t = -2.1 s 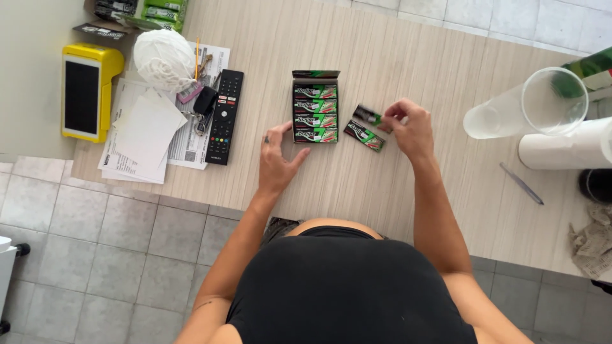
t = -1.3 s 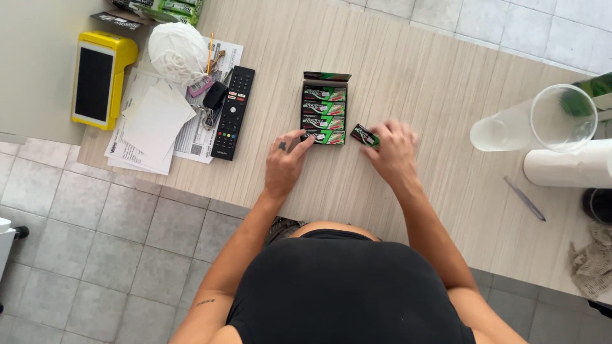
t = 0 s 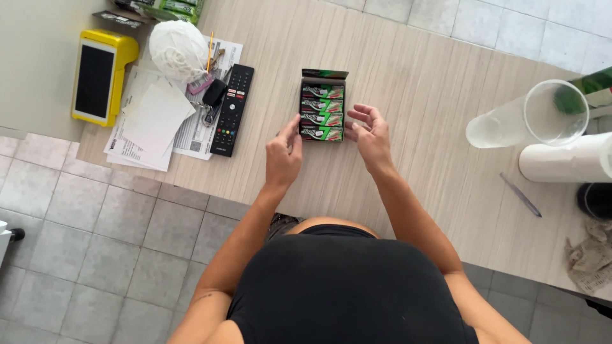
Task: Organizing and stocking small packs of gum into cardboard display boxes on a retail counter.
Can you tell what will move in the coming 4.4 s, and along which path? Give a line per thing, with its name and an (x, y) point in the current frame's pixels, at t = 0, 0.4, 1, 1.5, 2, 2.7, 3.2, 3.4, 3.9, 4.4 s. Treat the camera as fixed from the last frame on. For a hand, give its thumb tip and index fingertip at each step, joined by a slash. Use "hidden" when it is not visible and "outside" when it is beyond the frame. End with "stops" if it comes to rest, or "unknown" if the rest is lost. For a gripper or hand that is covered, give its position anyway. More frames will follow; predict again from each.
black and green gum display box: (322, 108) (315, 105) (270, 41) (214, 8) stops
lime green gum display box: (176, 10) (176, 10) (176, 10) (176, 10) outside outside (324, 85) (319, 117) (320, 122) (320, 122)
lime green gum pack: hidden hidden hidden hidden hidden hidden hidden hidden (323, 124) (365, 126)
left hand: (298, 137)/(302, 116) (300, 146)/(301, 119) (196, 149)/(199, 138) (151, 118)/(154, 110) (131, 105)/(135, 99) (136, 101)/(143, 97) (229, 115)/(237, 113) (294, 124)/(305, 120) (309, 126)/(315, 130) (303, 139)/(306, 136)
right hand: (354, 126)/(355, 107) (310, 139)/(335, 89) (287, 28)/(252, 14) outside outside outside (331, 118)/(349, 110) (324, 151)/(346, 149) (345, 153)/(349, 149) (379, 131)/(383, 123)

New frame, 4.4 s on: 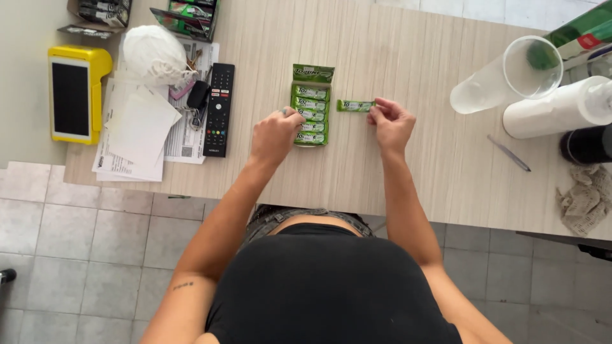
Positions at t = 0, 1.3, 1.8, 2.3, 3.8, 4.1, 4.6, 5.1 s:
lime green gum pack: hidden hidden (338, 128) (356, 125) stops
lime green gum pack: hidden hidden hidden hidden hidden (336, 102) (354, 114) (355, 112)
left hand: (297, 128)/(300, 124) (301, 142)/(308, 123) (327, 137)/(328, 119) (303, 142)/(308, 119) (305, 95)/(308, 95) (318, 108)/(319, 92) (302, 111)/(307, 92) (318, 110)/(318, 89)
right hand: (370, 110)/(373, 101) (367, 111)/(377, 109) (340, 131)/(347, 115) (362, 124)/(375, 119) (352, 99)/(363, 90) (345, 99)/(352, 90) (364, 112)/(374, 107) (349, 112)/(355, 100)

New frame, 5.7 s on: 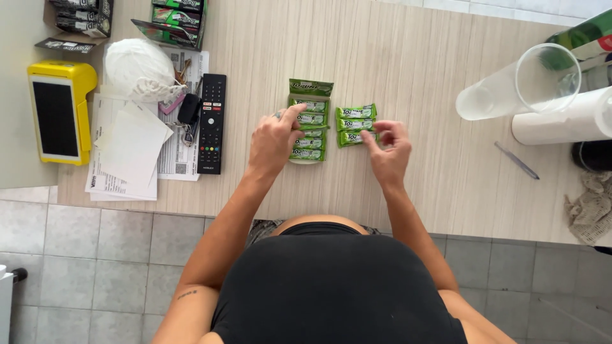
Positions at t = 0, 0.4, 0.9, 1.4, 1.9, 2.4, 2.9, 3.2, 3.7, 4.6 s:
lime green gum pack: hidden hidden hidden (329, 137) (357, 127) (359, 125) (359, 125) (359, 125) hidden hidden
lime green gum pack: hidden hidden hidden hidden hidden hidden hidden hidden (334, 120) (358, 113)
left hand: (301, 136)/(306, 108) (307, 138)/(311, 110) (293, 146)/(302, 131) (321, 142)/(320, 125) (295, 118)/(307, 110) (298, 112)/(305, 109) (306, 121)/(309, 115) (303, 127)/(306, 117) (329, 129)/(328, 118) (303, 137)/(301, 130)
right hand: (359, 132)/(371, 124) (360, 109)/(370, 91) (367, 112)/(375, 106) (338, 134)/(340, 119) (370, 127)/(379, 119) (370, 124)/(378, 122) (368, 131)/(380, 124) (371, 136)/(382, 132) (343, 125)/(349, 112) (362, 117)/(369, 107)

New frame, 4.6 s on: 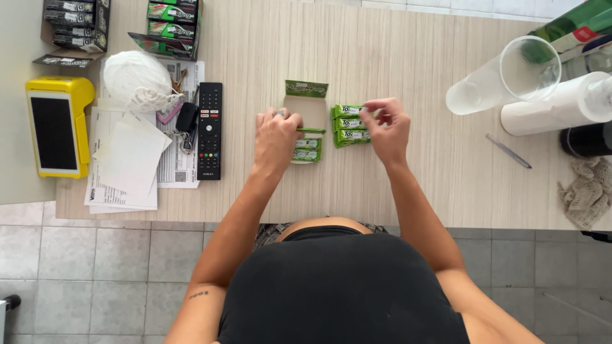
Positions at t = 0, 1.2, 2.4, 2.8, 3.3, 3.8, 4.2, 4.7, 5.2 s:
lime green gum pack: hidden (332, 137) hidden (360, 136) (360, 136) (354, 136) (353, 138) (352, 140) (302, 137)
lime green gum pack: (305, 155) (305, 155) (324, 142) (310, 151) (308, 161) (308, 155) stops
left hand: (300, 138)/(299, 131) (323, 150)/(320, 140) (313, 140)/(314, 138) (303, 146)/(302, 140) (300, 163)/(299, 164) (300, 159)/(300, 162) stops
right hand: (357, 114)/(364, 104) (335, 141)/(349, 118) (331, 143)/(340, 122) (319, 150)/(322, 143) (322, 149)/(322, 151) (359, 143)/(357, 130) (356, 147)/(354, 135) (353, 147)/(353, 136) (305, 140)/(305, 133)

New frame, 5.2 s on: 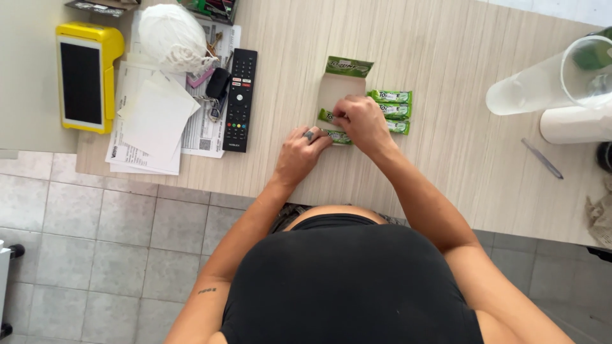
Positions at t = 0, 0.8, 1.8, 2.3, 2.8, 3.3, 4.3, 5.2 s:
lime green gum pack: hidden hidden hidden hidden hidden (393, 98) (379, 84) (342, 85)
lime green gum pack: (391, 97) (391, 97) (391, 97) (386, 96) (373, 89) (337, 99) stops
lime green gum pack: (392, 111) (388, 108) (335, 107) (339, 111) stops
left hand: (330, 139)/(327, 142) (333, 142)/(338, 129) (332, 142)/(336, 129) (336, 145)/(338, 122) (336, 144)/(336, 121) (336, 145)/(337, 120) (354, 146)/(342, 109) (345, 147)/(328, 96)
right hand: (335, 121)/(337, 114) (391, 115)/(392, 106) (337, 106)/(336, 103) (380, 96)/(379, 90) (376, 90)/(378, 83) (336, 95)/(335, 97) (381, 85)/(384, 82) (383, 101)/(386, 89)

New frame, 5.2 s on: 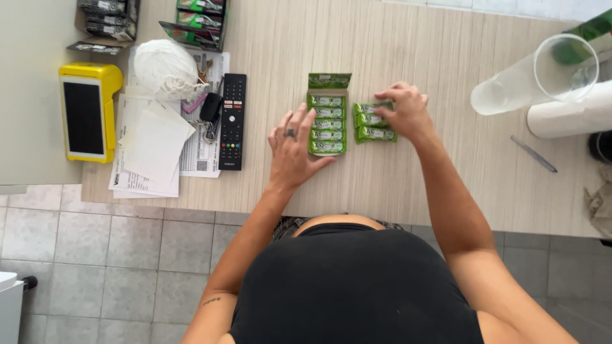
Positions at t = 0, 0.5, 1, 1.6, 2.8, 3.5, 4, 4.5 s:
lime green gum pack: hidden hidden (377, 113) (378, 110) (331, 135) stops
lime green gum pack: (372, 108) (376, 106) (332, 147) stops
lime green gum pack: (372, 119) (372, 119) (372, 119) (372, 119) (377, 121) (355, 113) (331, 121) (330, 122)
left hand: (336, 160)/(314, 113) (331, 159)/(313, 121) (328, 156)/(323, 138) (328, 156)/(326, 150) (324, 154)/(327, 140) (323, 154)/(327, 139) (324, 154)/(328, 138) (324, 154)/(322, 127)
right hand: (370, 113)/(372, 102) (381, 109)/(384, 102) (335, 147)/(334, 141) (383, 111)/(386, 105) (378, 121)/(383, 115) (357, 111)/(363, 107) (333, 121)/(336, 116) (378, 122)/(380, 116)

